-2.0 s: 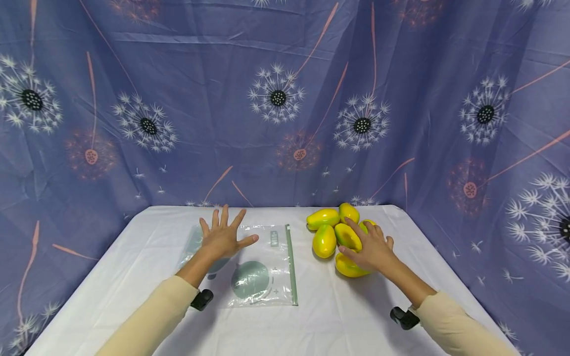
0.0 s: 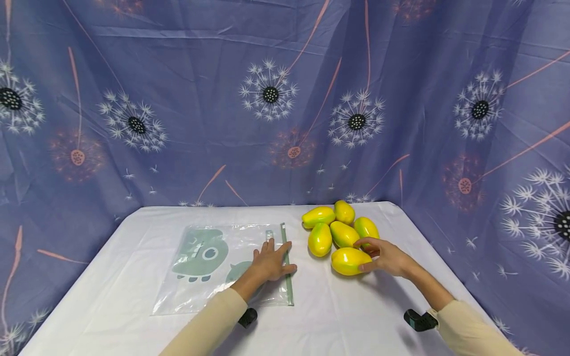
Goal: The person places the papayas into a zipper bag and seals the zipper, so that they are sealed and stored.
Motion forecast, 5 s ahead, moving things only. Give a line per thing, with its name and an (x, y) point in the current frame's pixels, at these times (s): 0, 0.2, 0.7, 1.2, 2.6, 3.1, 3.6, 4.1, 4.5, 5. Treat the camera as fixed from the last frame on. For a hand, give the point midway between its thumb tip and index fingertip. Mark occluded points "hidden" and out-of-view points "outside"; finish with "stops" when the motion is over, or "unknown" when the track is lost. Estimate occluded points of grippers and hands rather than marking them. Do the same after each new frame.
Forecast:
yellow-green papaya: (351, 261) (351, 261) (349, 261) (348, 260) (347, 257) (348, 249) (333, 242) (313, 241) (301, 238) (292, 239)
left hand: (293, 258) (293, 257) (292, 256) (290, 254) (284, 250) (281, 251) (277, 245) (273, 240) (270, 240) (267, 238)
right hand: (359, 260) (359, 263) (359, 265) (358, 265) (359, 260) (359, 248) (345, 241) (323, 241) (309, 237) (299, 238)

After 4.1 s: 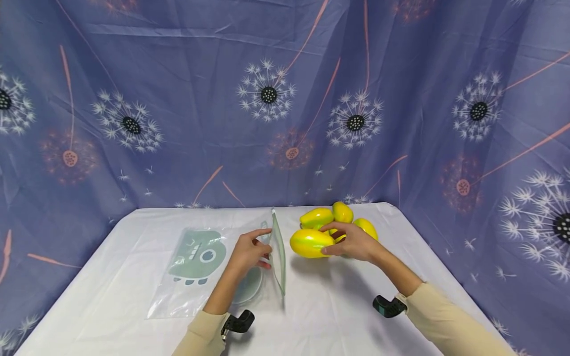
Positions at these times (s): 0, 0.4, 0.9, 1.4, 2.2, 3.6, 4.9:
yellow-green papaya: (312, 243) (300, 240) (290, 241) (287, 238) (279, 242) (270, 243) (264, 250)
left hand: (272, 242) (268, 242) (265, 240) (263, 238) (262, 237) (261, 235) (265, 239)
right hand: (322, 243) (308, 239) (298, 240) (293, 239) (282, 242) (275, 243) (285, 240)

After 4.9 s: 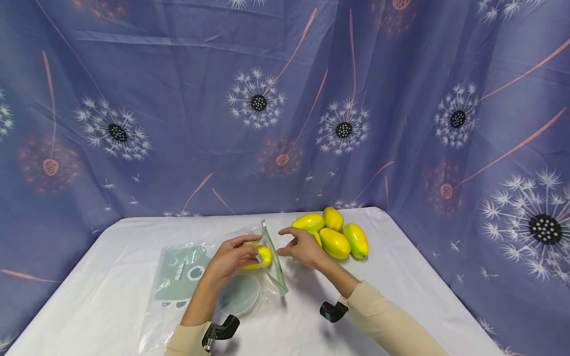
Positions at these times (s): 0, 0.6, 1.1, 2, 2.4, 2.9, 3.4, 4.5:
yellow-green papaya: (313, 240) (313, 240) (313, 240) (303, 243) (305, 243) (303, 242) (297, 240) (289, 235)
right hand: (277, 246) (307, 240) (313, 243) (309, 237) (309, 240) (308, 242) (301, 242) (299, 245)

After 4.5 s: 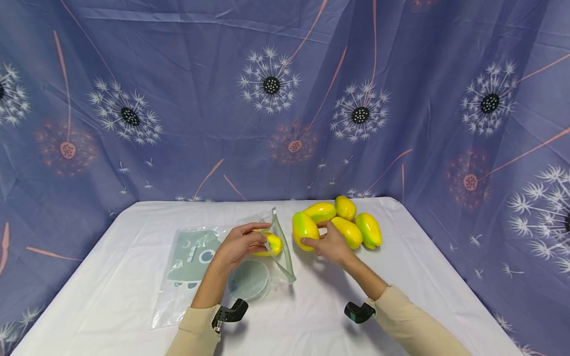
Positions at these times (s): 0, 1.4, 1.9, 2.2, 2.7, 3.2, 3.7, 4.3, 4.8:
yellow-green papaya: (305, 231) (304, 240) (301, 243) (297, 243) (286, 243) (279, 242) (271, 242) (268, 244) (267, 241)
right hand: (310, 234) (312, 236) (309, 240) (306, 240) (295, 241) (287, 239) (278, 241) (277, 242) (289, 234)

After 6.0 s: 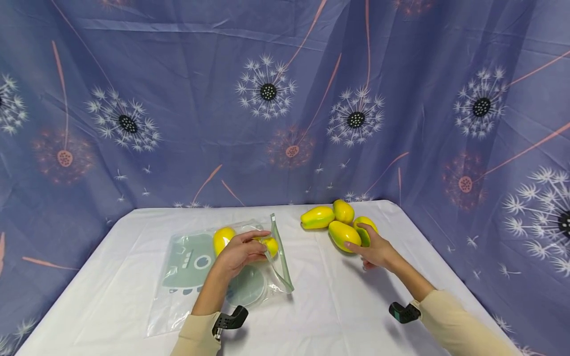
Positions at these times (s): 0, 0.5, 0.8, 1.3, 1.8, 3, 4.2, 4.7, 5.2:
yellow-green papaya: (345, 236) (344, 236) (343, 237) (334, 238) (323, 236) (304, 246) (298, 252) (294, 250) (289, 249)
right hand: (354, 237) (350, 236) (350, 239) (341, 240) (330, 235) (311, 245) (305, 250) (301, 249) (296, 247)

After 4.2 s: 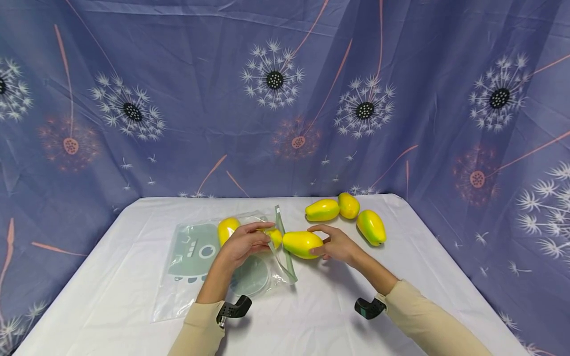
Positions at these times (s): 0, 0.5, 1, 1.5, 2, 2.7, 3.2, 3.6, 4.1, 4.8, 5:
yellow-green papaya: (303, 245) (299, 243) (294, 242) (291, 241) (287, 241) (283, 239) (279, 237) (275, 235) (271, 232) (262, 229) (259, 228)
right hand: (309, 244) (306, 242) (301, 240) (297, 239) (291, 239) (291, 241) (285, 240) (283, 242) (283, 245) (276, 247) (275, 248)

